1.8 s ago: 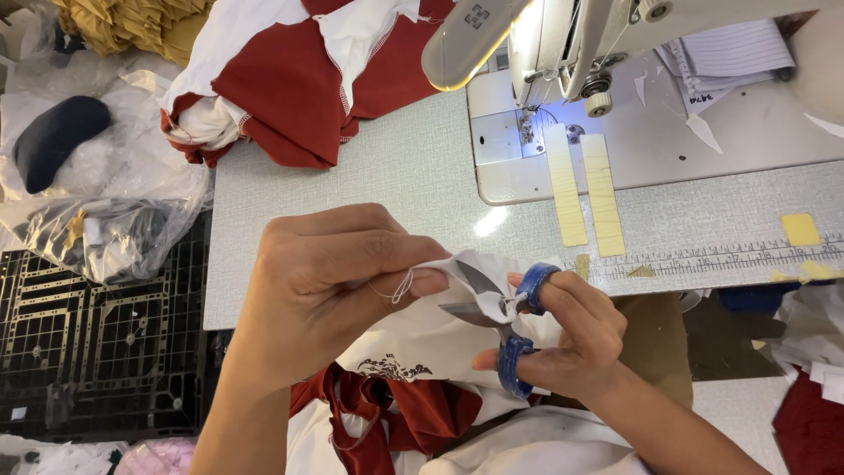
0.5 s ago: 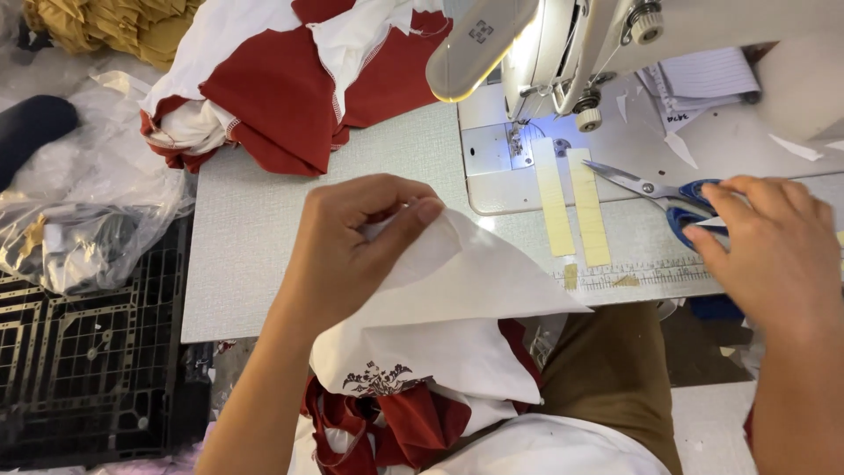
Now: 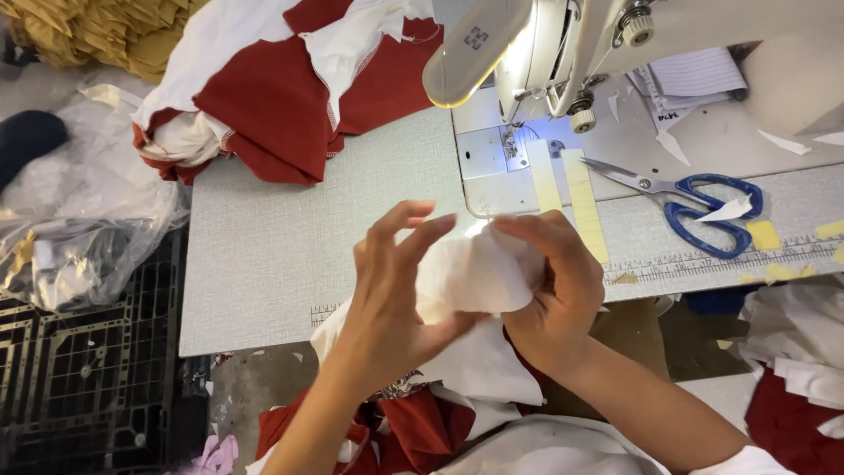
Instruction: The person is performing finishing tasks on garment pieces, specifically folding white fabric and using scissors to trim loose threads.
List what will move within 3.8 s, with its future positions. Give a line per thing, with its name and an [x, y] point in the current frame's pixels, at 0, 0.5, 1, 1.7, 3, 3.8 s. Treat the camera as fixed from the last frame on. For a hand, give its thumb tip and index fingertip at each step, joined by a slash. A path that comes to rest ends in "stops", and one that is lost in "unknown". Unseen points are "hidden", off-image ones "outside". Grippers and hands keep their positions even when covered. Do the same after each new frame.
white printed shirt with red sleeves: [455, 310] [424, 320] [469, 322] [393, 392] [387, 383] [473, 342]
left hand: [484, 313]/[449, 221] [312, 335]/[319, 322] [433, 237]/[404, 261] [335, 382]/[364, 389] [87, 394]/[89, 395] [509, 271]/[494, 255]
right hand: [500, 257]/[506, 228] [550, 247]/[543, 226] [582, 353]/[573, 353] [507, 432]/[474, 412] [785, 265]/[792, 263] [522, 255]/[525, 254]

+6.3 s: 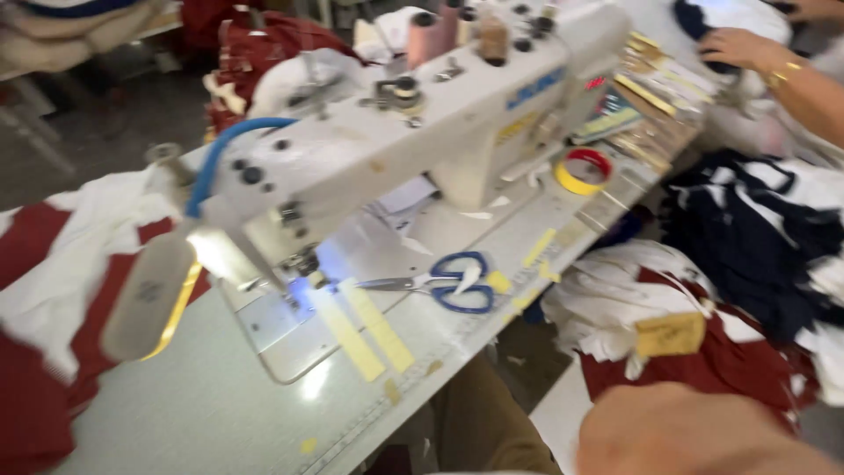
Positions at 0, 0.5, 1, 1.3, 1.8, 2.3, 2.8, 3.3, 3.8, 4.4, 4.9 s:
white printed shirt with red sleeves: hidden outside outside outside outside outside [273, 471] outside outside [265, 457] [277, 451]
left hand: [67, 428]/[69, 408] [121, 451]/[99, 431] [305, 366]/[312, 363] [293, 356]/[291, 334] [308, 369]/[303, 373] [316, 356]/[317, 337] [175, 355]/[134, 306] [308, 389]/[296, 365] [319, 394]/[299, 369] [301, 350]/[282, 323] [302, 352]/[290, 329]
right hand: outside [337, 350]/[333, 351] [331, 346]/[333, 350] [329, 343]/[334, 344] [329, 344]/[335, 343] [328, 344]/[335, 344] [330, 343]/[338, 343] [328, 345]/[333, 346] [341, 371]/[323, 368] [323, 328]/[307, 324] [323, 326]/[308, 326]

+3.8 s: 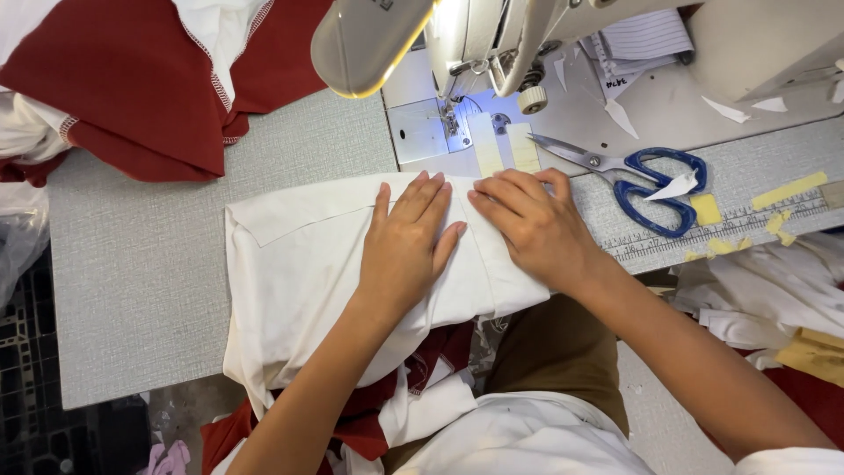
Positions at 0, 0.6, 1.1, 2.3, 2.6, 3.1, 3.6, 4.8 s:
white printed shirt with red sleeves: [356, 270] [392, 254] [407, 254] [398, 253] [381, 239] [378, 258] [379, 257] [373, 247]
left hand: [464, 223]/[449, 189] [459, 170]/[447, 132] [460, 173]/[453, 143] [456, 184]/[448, 142] [493, 268]/[470, 214] [493, 271]/[480, 219] [498, 279]/[486, 233] [472, 159]/[444, 127]
right hand: [493, 211]/[475, 200] [491, 156]/[472, 145] [492, 155]/[471, 148] [503, 160]/[468, 139] [584, 250]/[566, 229] [548, 315]/[548, 313] [562, 321]/[564, 322] [783, 68]/[794, 61]

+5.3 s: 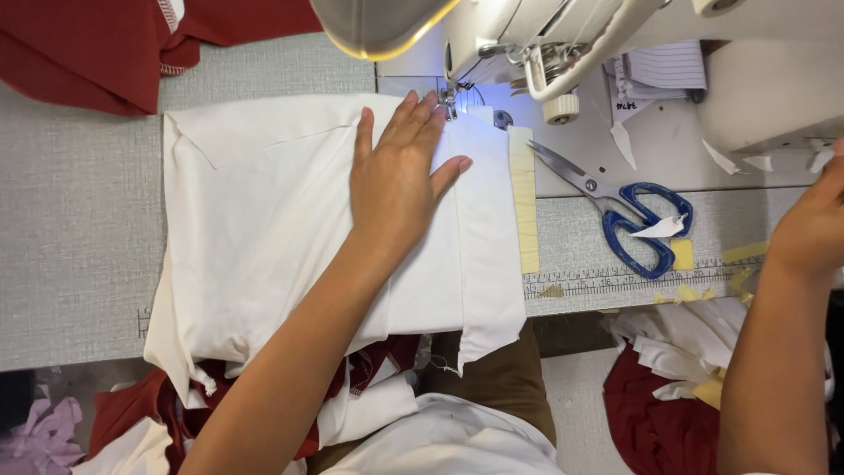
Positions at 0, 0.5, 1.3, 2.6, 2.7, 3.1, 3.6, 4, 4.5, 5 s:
white printed shirt with red sleeves: [330, 237] [324, 231] [322, 234] [333, 248] [334, 242] [337, 241] [336, 237] [330, 243] [328, 232] [321, 213]
left hand: [466, 159]/[442, 112] [460, 147]/[435, 99] [461, 149]/[435, 96] [479, 303]/[468, 257] [479, 308]/[470, 264] [470, 274]/[473, 268] [479, 269]/[457, 216] [474, 279]/[438, 201] [483, 319]/[441, 205] [478, 305]/[438, 183]

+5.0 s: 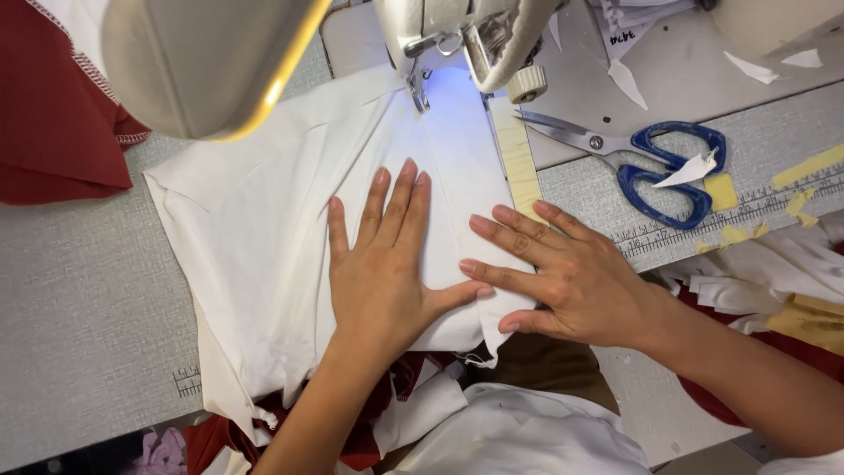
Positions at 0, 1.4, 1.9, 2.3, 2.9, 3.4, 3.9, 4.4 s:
white printed shirt with red sleeves: [310, 237] [350, 220] [328, 211] [296, 217] [280, 213] [275, 207] [274, 205] [267, 206]
left hand: [493, 292]/[421, 177] [452, 154]/[376, 36] [448, 153]/[387, 38] [442, 227]/[410, 157] [439, 225]/[436, 181] [420, 213]/[413, 164] [415, 201]/[408, 148] [405, 157]/[396, 102]
right hand: [499, 327]/[463, 264] [462, 178]/[426, 134] [469, 189]/[435, 136] [479, 198]/[442, 161] [468, 210]/[444, 183] [480, 247]/[450, 215] [477, 227]/[442, 193] [467, 181]/[432, 144]

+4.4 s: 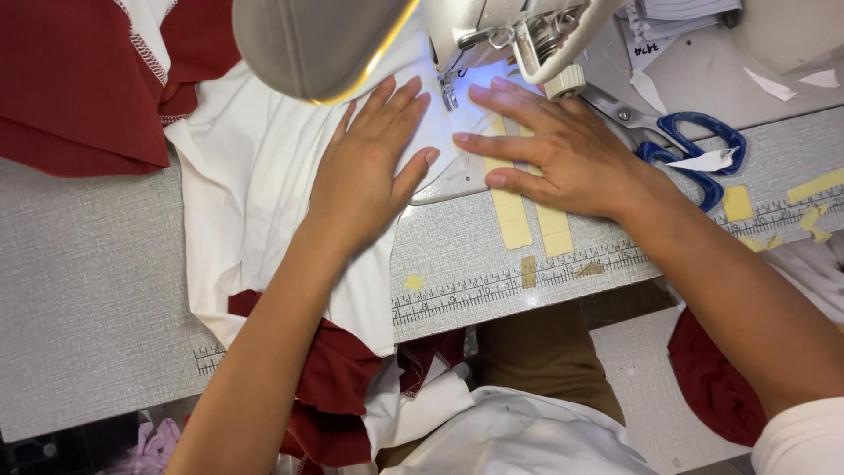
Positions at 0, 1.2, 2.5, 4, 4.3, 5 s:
blue-handled scissors: [657, 135] [651, 140] [627, 167] hidden hidden [659, 188]
white printed shirt with red sleeves: [297, 191] [291, 193] [248, 313] hidden outside hidden
white shirt with red collar: hidden hidden hidden [390, 470] [390, 470] [416, 436]
left hand: [433, 151]/[426, 98] [402, 61]/[406, 56] [187, 284]/[154, 265] unknown
right hand: [490, 178]/[458, 141] [657, 167]/[680, 122] [648, 195]/[666, 150] unknown

